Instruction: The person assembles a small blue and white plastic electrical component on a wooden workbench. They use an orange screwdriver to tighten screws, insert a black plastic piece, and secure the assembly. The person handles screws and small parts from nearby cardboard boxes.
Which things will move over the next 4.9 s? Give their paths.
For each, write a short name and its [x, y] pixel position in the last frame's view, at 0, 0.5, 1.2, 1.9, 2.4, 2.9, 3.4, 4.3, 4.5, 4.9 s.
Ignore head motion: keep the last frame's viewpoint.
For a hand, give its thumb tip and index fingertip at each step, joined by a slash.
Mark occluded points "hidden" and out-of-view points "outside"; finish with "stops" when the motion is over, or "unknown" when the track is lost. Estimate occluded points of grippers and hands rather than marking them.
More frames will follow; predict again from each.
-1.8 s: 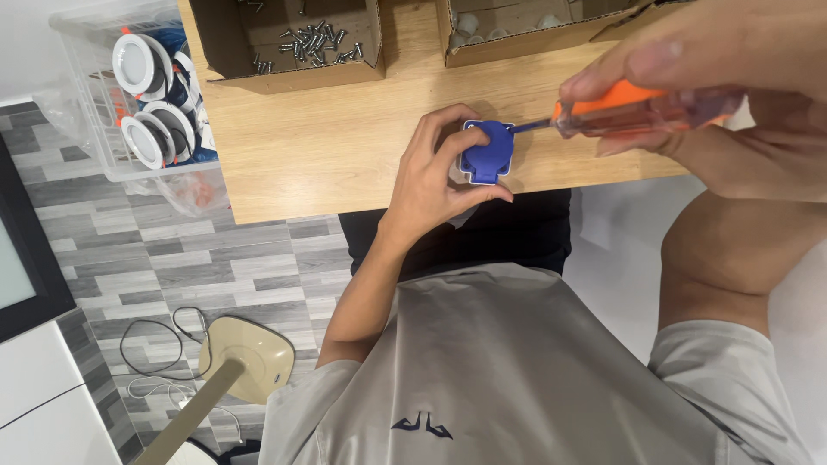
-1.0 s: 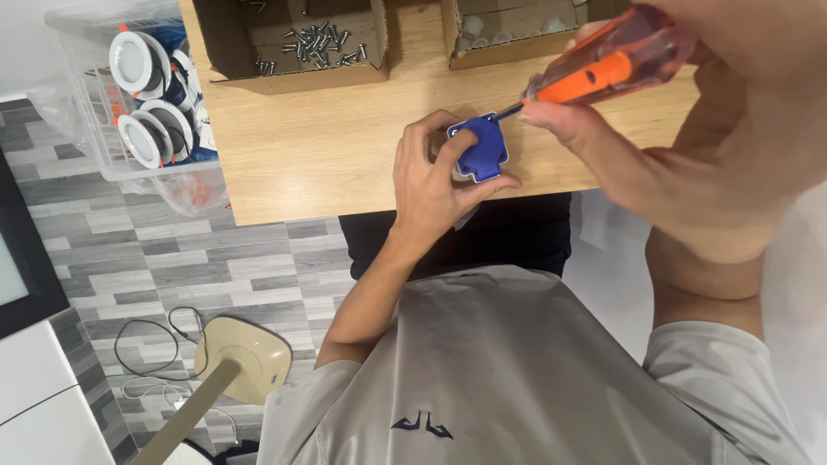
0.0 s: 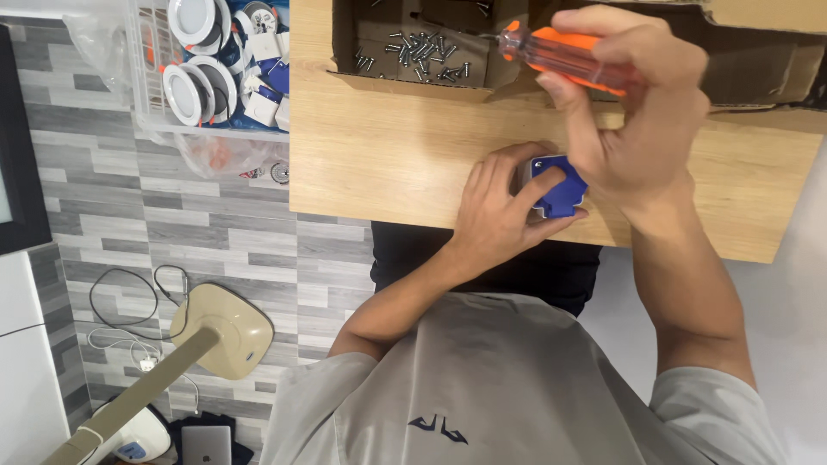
orange-handled screwdriver: [536, 49] [652, 104] [678, 249] [688, 282] [750, 273] [763, 201] [730, 209] [723, 225] [727, 225] [720, 228]
small silver screw: [415, 15] [439, 44] [482, 203] [496, 271] [528, 254] [574, 200] [575, 201] [581, 207] stops
left hand: [590, 219]/[565, 177] [573, 239]/[540, 187] [485, 219]/[479, 204] [497, 275]/[498, 276] [562, 292]/[556, 270] [578, 243]/[572, 171] [571, 229]/[569, 167] stops
right hand: [551, 77]/[596, 61] [704, 142]/[796, 133] [743, 291]/[811, 283] [748, 308]/[815, 296] [753, 271]/[707, 287] outside/[810, 152] [710, 245]/[748, 183] [676, 232]/[750, 204] [713, 236]/[708, 204] [699, 276]/[725, 203]

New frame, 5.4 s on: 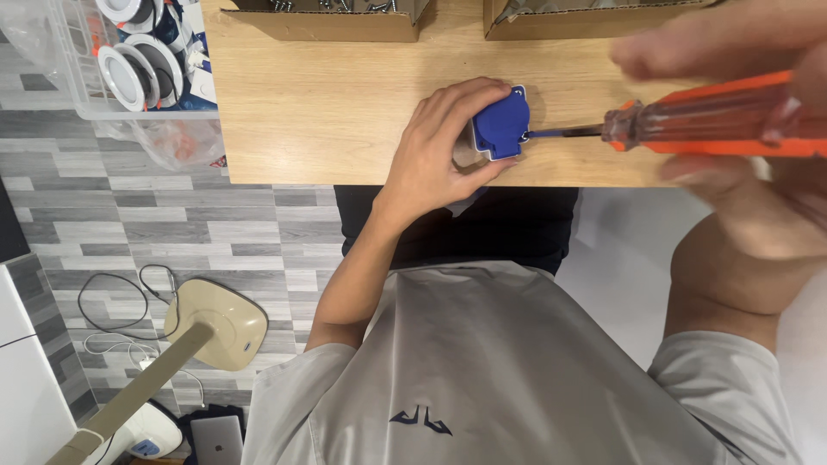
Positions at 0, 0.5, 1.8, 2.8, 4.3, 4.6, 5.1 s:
orange-handled screwdriver: [672, 125] [668, 136] [655, 147] [647, 139] [647, 144] [647, 151] [642, 162]
right hand: [661, 148]/[654, 62] [589, 157]/[688, 96] [594, 196]/[636, 166] [623, 176]/[742, 95] [623, 176]/[648, 92] [613, 135]/[594, 142] [680, 162]/[605, 132]

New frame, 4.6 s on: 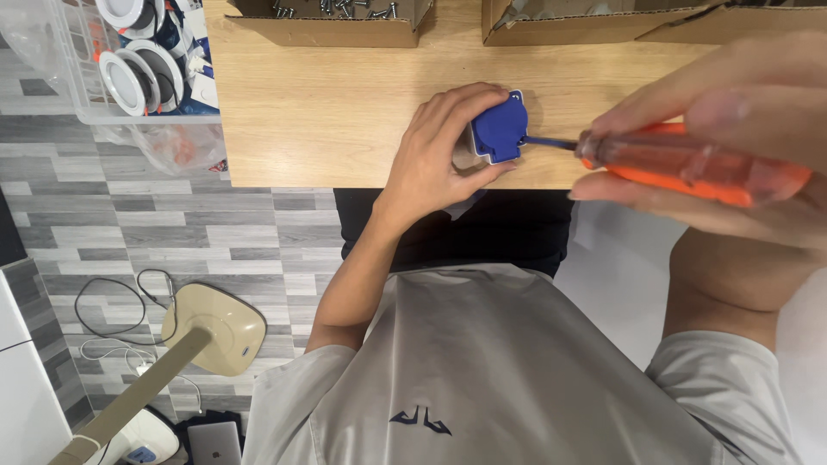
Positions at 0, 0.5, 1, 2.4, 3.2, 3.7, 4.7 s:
orange-handled screwdriver: [640, 155] [634, 165] [631, 153] [622, 143] outside outside [632, 116]
left hand: [520, 172]/[508, 104] [518, 171]/[506, 105] [519, 172]/[507, 104] [528, 175]/[502, 108] [531, 173]/[505, 106] [527, 170]/[504, 103] [417, 116]/[404, 87]
right hand: [606, 139]/[588, 147] [670, 165]/[598, 137] [578, 193]/[649, 136] [613, 217]/[627, 104] outside outside [708, 138]/[762, 117]

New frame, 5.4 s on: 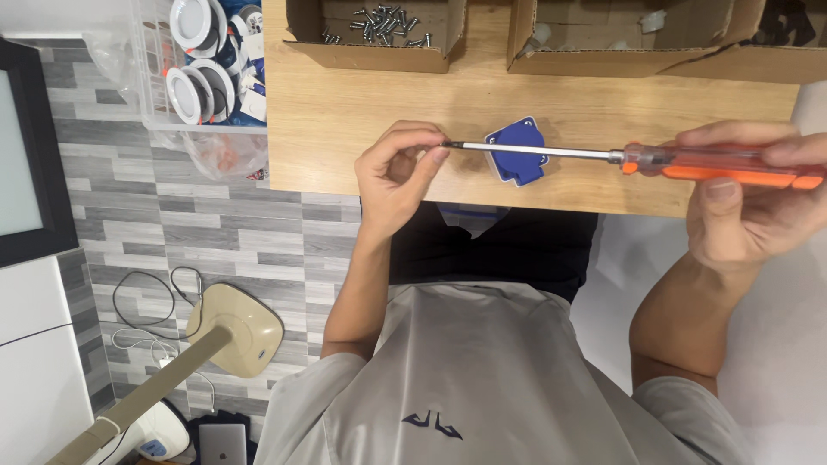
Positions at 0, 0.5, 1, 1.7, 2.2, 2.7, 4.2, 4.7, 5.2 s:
orange-handled screwdriver: [653, 160] [641, 171] [618, 196] [406, 243] [472, 188] [503, 203] hidden hidden [564, 177]
blue and white electrical socket: [517, 151] [517, 151] [517, 151] [517, 151] [516, 149] [517, 150] [525, 169] [511, 149] [519, 146]
small silver screw: [442, 145] [443, 164] [462, 218] [490, 195] [533, 159] [535, 166] hidden hidden hidden
left hand: [448, 157]/[444, 147] [450, 180]/[444, 169] [483, 240]/[481, 209] [466, 273]/[373, 221] [522, 219]/[468, 165] [542, 207]/[520, 173] [590, 210]/[501, 188] [551, 229]/[468, 207] [567, 223]/[491, 201]
right hand: [724, 182]/[771, 163] [708, 191]/[755, 175] [659, 221]/[621, 177] [517, 197]/[525, 120] [503, 189]/[508, 124] [505, 187]/[508, 125] [507, 178]/[498, 129] [515, 189]/[501, 129] [509, 193]/[502, 128]

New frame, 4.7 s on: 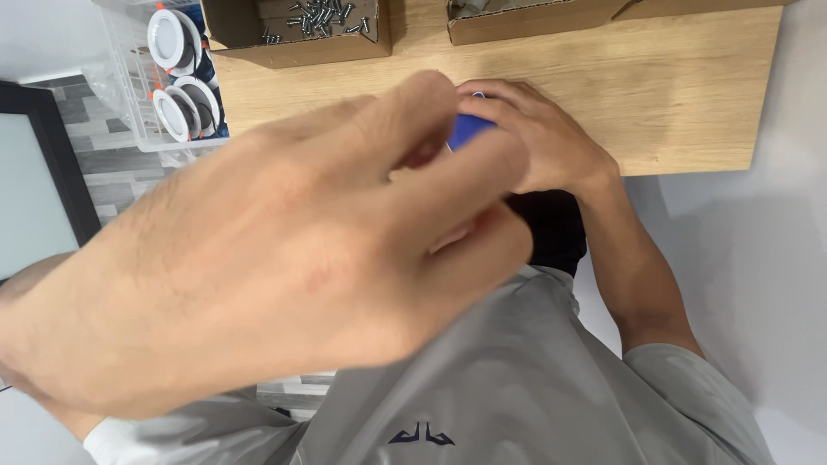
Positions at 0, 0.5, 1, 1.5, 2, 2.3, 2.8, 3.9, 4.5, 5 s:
orange-handled screwdriver: hidden [438, 176] [445, 198] [458, 210] [453, 206] [445, 217] [450, 184] [438, 184] [454, 212] [454, 192]
blue and white electrical socket: [470, 133] [478, 129] [479, 133] [467, 123] [485, 151] [477, 126] [479, 136] [476, 134] [462, 121] [482, 154]
left hand: [428, 232]/[343, 218] [447, 222]/[368, 209] [464, 218]/[394, 205] [442, 225]/[379, 216] [459, 236]/[403, 227] [435, 240]/[383, 230] [470, 228]/[427, 222] [426, 240]/[399, 236] [434, 230]/[416, 230] [496, 224]/[487, 201]
right hand: [481, 173]/[457, 114] [477, 178]/[457, 113] [470, 180]/[455, 113] [471, 173]/[454, 113] [472, 176]/[463, 112] [470, 173]/[454, 112] [477, 175]/[456, 113] [470, 167]/[454, 111] [476, 170]/[456, 112] [488, 177]/[469, 96]

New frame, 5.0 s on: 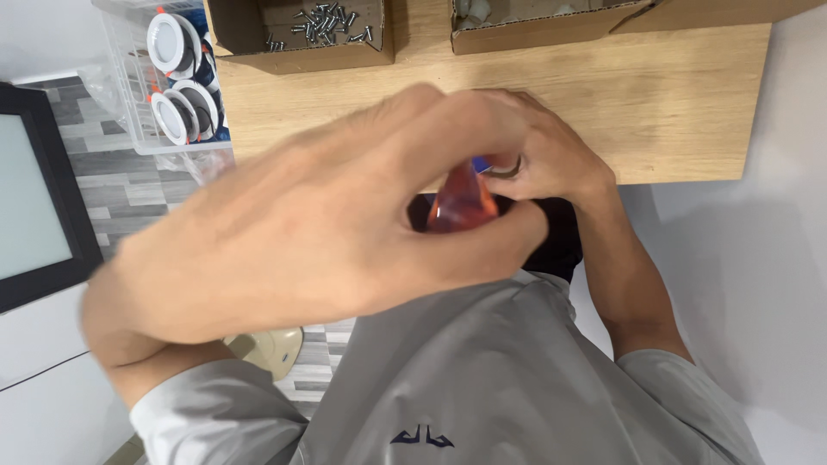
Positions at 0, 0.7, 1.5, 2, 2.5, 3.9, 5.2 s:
orange-handled screwdriver: [461, 200] [447, 158] [455, 181] [409, 115] [410, 120] stops
blue and white electrical socket: [481, 161] [481, 147] [494, 149] [503, 150] [539, 164] [477, 192] [482, 192]
left hand: [501, 232]/[493, 209] [502, 207]/[505, 176] [457, 216]/[504, 159] [440, 134]/[438, 95] [454, 135]/[453, 102] [464, 235]/[451, 145] [464, 232]/[468, 196]
right hand: [487, 185]/[469, 105] [470, 183]/[458, 124] [484, 196]/[466, 117] [490, 189]/[493, 127] [520, 205]/[558, 126] [485, 231]/[494, 197] [504, 223]/[514, 150]

